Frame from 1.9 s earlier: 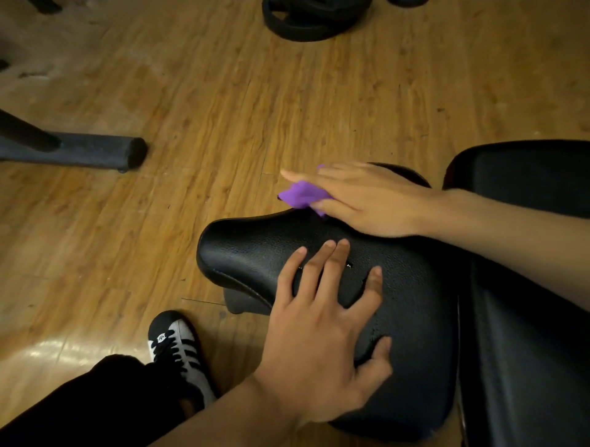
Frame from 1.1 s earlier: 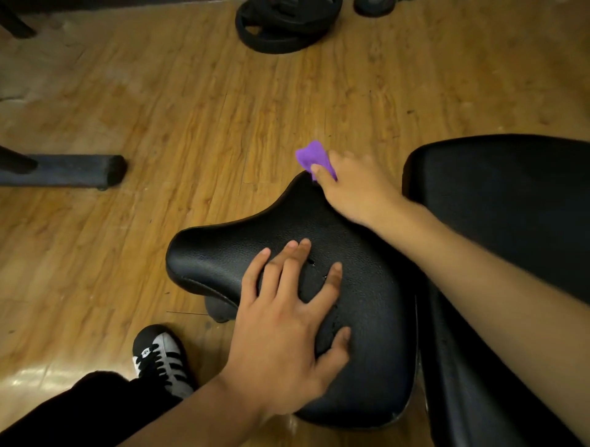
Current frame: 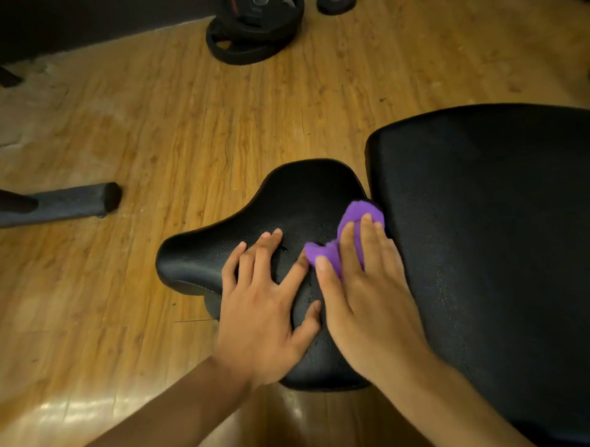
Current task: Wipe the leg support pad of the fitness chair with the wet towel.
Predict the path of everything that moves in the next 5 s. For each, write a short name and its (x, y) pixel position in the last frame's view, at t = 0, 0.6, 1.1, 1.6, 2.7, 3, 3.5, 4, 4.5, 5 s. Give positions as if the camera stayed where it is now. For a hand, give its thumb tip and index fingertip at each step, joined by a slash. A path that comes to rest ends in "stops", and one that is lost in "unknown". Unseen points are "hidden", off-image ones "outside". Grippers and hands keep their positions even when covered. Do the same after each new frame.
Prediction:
purple towel with black trim: (348, 238) (336, 264) (325, 333) (346, 272) (275, 299) (259, 299) (303, 344) (354, 305) (348, 267) (358, 339)
left hand: (316, 299)/(303, 257) (255, 284)/(276, 223) (241, 297)/(273, 229) (242, 298)/(267, 225) (237, 294)/(259, 218) (240, 259)/(263, 216) (247, 279)/(275, 236) (246, 304)/(290, 266) (254, 317)/(301, 266) (256, 320)/(303, 268)
right hand: (330, 265)/(340, 220) (313, 281)/(344, 237) (299, 354)/(332, 302) (308, 279)/(351, 236) (262, 343)/(271, 287) (260, 352)/(246, 296) (284, 381)/(302, 320) (339, 311)/(379, 282) (328, 272)/(373, 251) (331, 353)/(377, 317)

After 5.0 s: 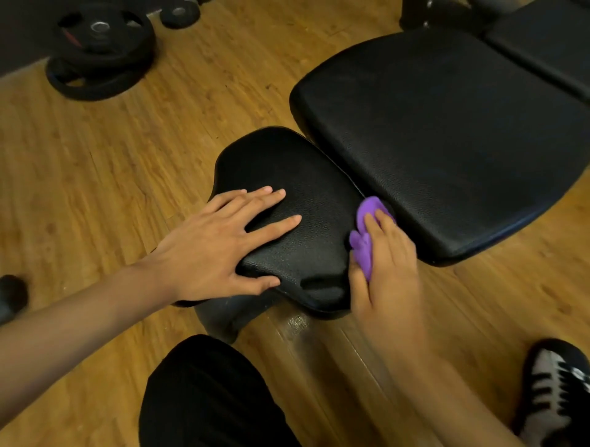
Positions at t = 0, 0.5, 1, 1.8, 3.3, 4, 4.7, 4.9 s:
purple towel with black trim: (367, 235) (362, 222) (370, 251) (373, 251) (299, 291) (314, 290) (344, 290) (289, 285)
left hand: (279, 273)/(294, 210) (277, 270)/(291, 207) (278, 265)/(294, 206) (290, 250)/(291, 198) (293, 254)/(294, 199) (294, 252)/(296, 199) (300, 253)/(301, 199) (292, 252)/(293, 198)
right hand: (355, 255)/(370, 214) (358, 236)/(372, 197) (365, 258)/(372, 227) (362, 261)/(370, 227) (310, 307)/(282, 288) (319, 308)/(286, 290) (357, 289)/(319, 291) (295, 316)/(274, 296)

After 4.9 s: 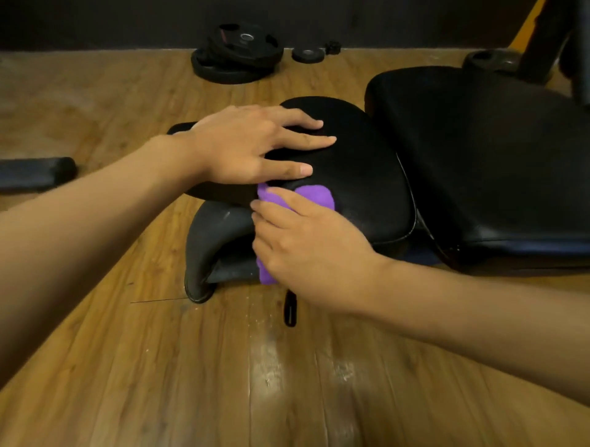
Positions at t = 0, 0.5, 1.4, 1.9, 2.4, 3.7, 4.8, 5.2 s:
purple towel with black trim: (290, 217) (356, 232) (365, 214) (394, 226) (302, 221) (378, 230) (291, 208) (250, 208)
left hand: (312, 165)/(336, 134) (315, 167)/(341, 136) (319, 165)/(337, 135) (326, 165)/(344, 136) (323, 160)/(343, 139) (322, 164)/(334, 143) (286, 151)/(313, 136) (283, 150)/(307, 137)
right hand: (280, 242)/(270, 229) (360, 245)/(328, 218) (346, 230)/(351, 186) (364, 252)/(378, 203) (308, 238)/(281, 223) (352, 247)/(366, 200) (298, 242)/(270, 194) (260, 235)/(228, 192)

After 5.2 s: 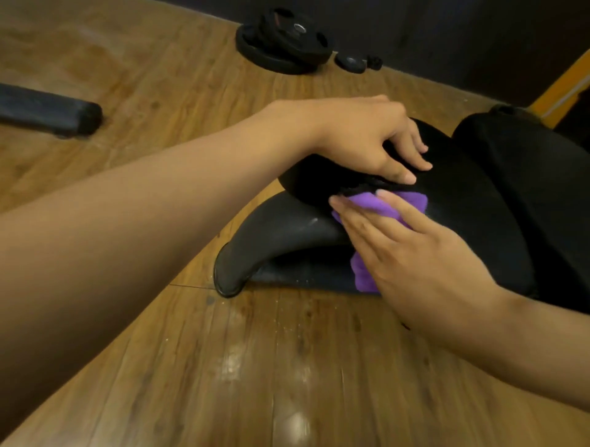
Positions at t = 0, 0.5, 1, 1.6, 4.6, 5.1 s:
purple towel with black trim: (376, 226) (371, 212) (337, 191) (393, 236) hidden hidden
left hand: (414, 171)/(433, 161) (411, 167)/(429, 161) (412, 167)/(428, 158) (414, 169)/(429, 159) (477, 282)/(491, 235) (480, 285)/(493, 240)
right hand: (390, 259)/(345, 201) (373, 236)/(338, 182) (334, 236)/(285, 180) (399, 262)/(370, 217) unknown

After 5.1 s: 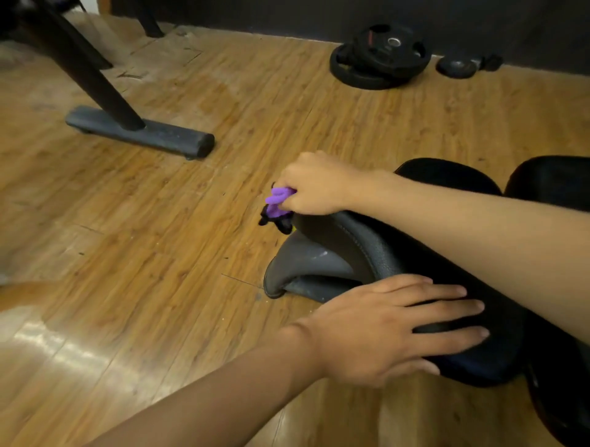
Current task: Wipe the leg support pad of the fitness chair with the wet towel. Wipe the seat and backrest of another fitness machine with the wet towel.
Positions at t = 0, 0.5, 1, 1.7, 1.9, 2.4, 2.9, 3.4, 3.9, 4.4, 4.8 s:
purple towel with black trim: hidden (363, 222) (427, 266) (588, 375) hidden hidden hidden hidden hidden hidden hidden
left hand: (435, 350)/(467, 311) (426, 348)/(458, 310) (372, 228)/(374, 186) (474, 234)/(441, 206) unknown

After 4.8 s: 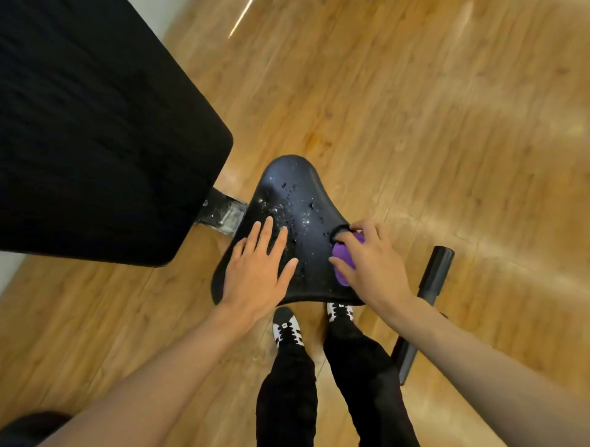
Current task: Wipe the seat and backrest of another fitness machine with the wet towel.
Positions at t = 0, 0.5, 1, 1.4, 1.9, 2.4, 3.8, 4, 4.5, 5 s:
purple towel with black trim: (348, 256) (318, 198) (305, 192) (324, 220) (321, 221) (326, 226) (310, 214) (280, 165) (286, 157) (298, 166)
left hand: (295, 255)/(281, 223) (297, 244)/(270, 213) (288, 240)/(254, 219) (289, 242)/(257, 220) (288, 243)/(257, 222) (286, 243)/(256, 222) (286, 244)/(257, 222) (287, 242)/(259, 221) (290, 244)/(257, 221) (293, 245)/(260, 218)
right hand: (335, 261)/(343, 241) (298, 210)/(307, 183) (281, 210)/(278, 185) (307, 243)/(301, 219) (309, 240)/(300, 221) (310, 245)/(303, 220) (291, 233)/(288, 212) (262, 183)/(268, 176) (267, 171)/(273, 160) (288, 178)/(290, 156)

